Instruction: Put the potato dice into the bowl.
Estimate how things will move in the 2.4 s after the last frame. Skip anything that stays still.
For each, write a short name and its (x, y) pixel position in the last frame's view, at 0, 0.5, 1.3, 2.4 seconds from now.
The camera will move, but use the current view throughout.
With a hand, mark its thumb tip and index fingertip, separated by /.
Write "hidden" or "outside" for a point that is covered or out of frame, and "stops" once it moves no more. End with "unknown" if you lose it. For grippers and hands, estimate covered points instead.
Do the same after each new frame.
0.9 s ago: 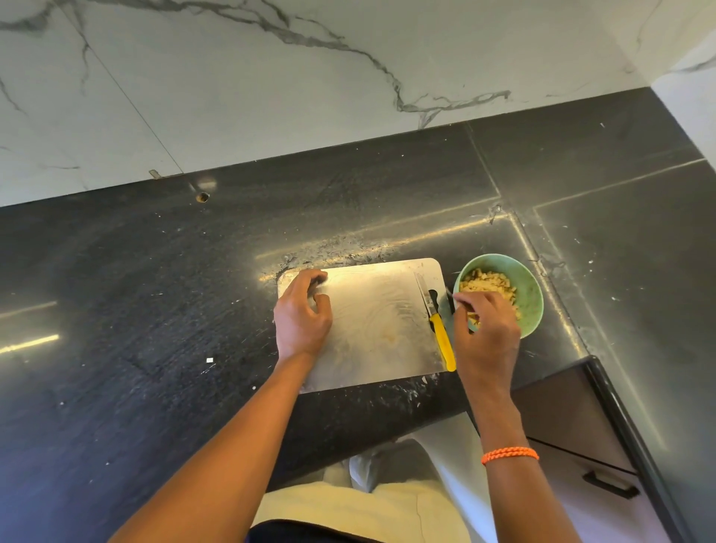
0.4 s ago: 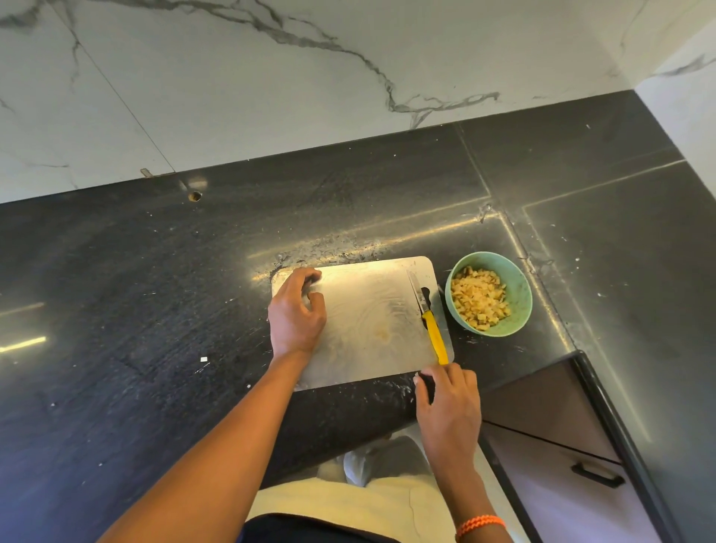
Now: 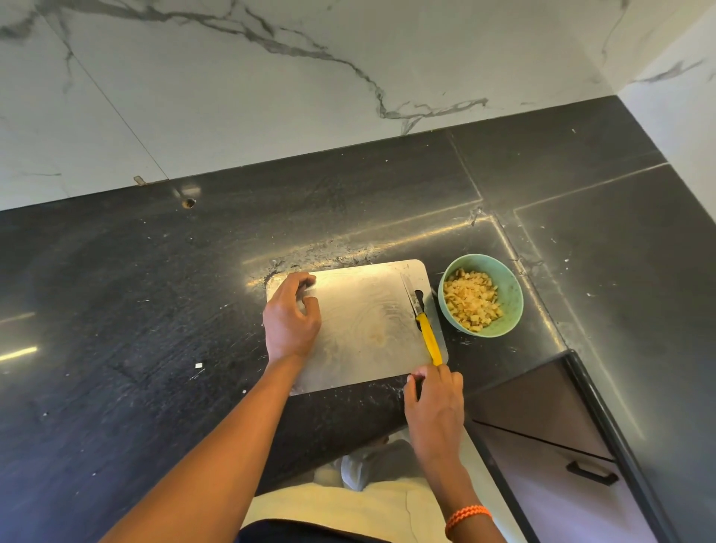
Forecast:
right hand: (409, 381)/(415, 376) (471, 310)/(475, 307) (522, 277)/(484, 267) (503, 281)/(514, 252)

